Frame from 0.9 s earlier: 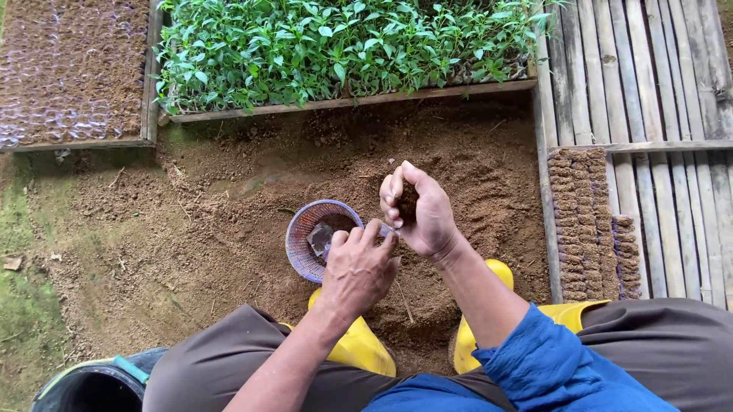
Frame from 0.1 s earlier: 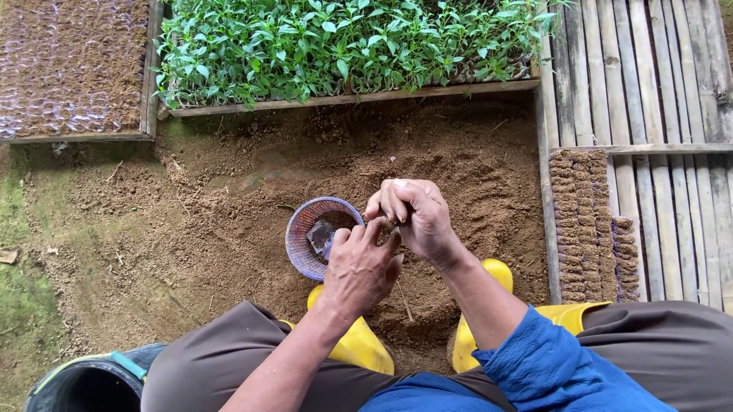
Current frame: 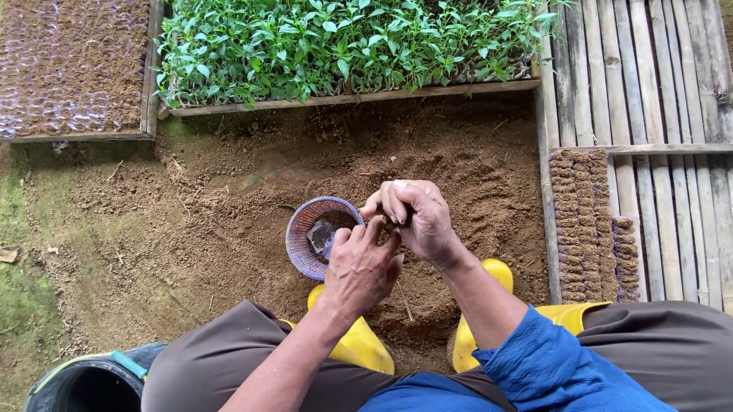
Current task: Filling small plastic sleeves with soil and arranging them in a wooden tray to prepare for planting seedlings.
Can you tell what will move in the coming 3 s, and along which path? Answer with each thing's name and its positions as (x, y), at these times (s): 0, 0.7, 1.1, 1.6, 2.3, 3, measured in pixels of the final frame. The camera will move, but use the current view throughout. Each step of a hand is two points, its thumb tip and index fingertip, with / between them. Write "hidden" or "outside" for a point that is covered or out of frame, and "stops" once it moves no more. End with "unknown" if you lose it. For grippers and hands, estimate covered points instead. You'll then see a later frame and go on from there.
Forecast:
small clear plastic sleeve: (387, 228) (375, 218) (377, 210) (372, 218) (361, 215) (355, 212)
left hand: (396, 260)/(395, 237) (377, 243)/(380, 225) (355, 234)/(348, 192) (389, 233)/(374, 185) (378, 231)/(373, 199) (371, 227)/(369, 202)
right hand: (394, 185)/(405, 222) (385, 233)/(362, 204) (371, 219)/(361, 210) (357, 234)/(353, 214) (403, 208)/(353, 208) (394, 268)/(398, 232)

